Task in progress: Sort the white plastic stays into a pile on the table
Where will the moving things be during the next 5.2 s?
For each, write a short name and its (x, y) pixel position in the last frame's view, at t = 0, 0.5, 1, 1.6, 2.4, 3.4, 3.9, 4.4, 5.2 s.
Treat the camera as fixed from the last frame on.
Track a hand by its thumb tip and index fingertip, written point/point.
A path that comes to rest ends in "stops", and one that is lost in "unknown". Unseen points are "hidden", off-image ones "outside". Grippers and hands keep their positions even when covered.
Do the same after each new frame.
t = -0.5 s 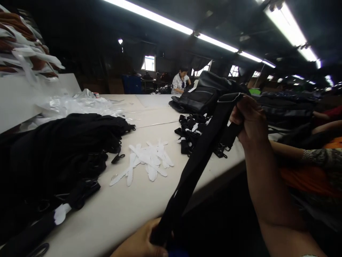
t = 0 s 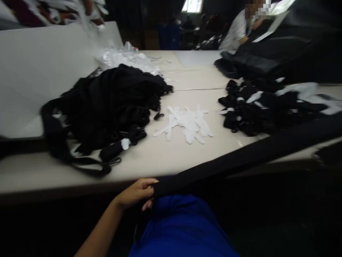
black webbing strap with buckle: (246, 157) (243, 169) (255, 191) (205, 143) (191, 142) (188, 155) (185, 152) (213, 178) (215, 166)
left hand: (157, 192)/(160, 195) (159, 204)/(163, 191) (231, 249)/(244, 250) (234, 116)/(244, 100) (206, 104)/(210, 97) (182, 83)/(201, 84) (165, 85)/(183, 90) (192, 144)/(190, 126) (211, 179)/(208, 164)

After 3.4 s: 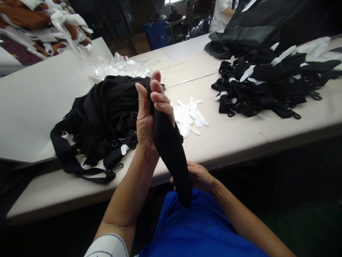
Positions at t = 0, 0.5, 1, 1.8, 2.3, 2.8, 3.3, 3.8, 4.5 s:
black webbing strap with buckle: (171, 148) (169, 146) (195, 166) (207, 154) (205, 152) (212, 159) (200, 157) (168, 152) (181, 150)
left hand: (140, 81)/(161, 76) (133, 86)/(152, 87) (146, 138)/(156, 120) (205, 168)/(199, 153) (204, 159)/(203, 157) (208, 166)/(199, 149) (196, 164)/(199, 163) (167, 158)/(165, 148) (178, 154)/(175, 145)
right hand: (182, 170)/(174, 171) (189, 168)/(178, 177) (211, 135)/(207, 138) (211, 139)/(210, 132) (202, 149)/(196, 145) (203, 159)/(204, 154) (198, 139)/(196, 137) (179, 122)/(181, 120) (180, 153)/(183, 159)

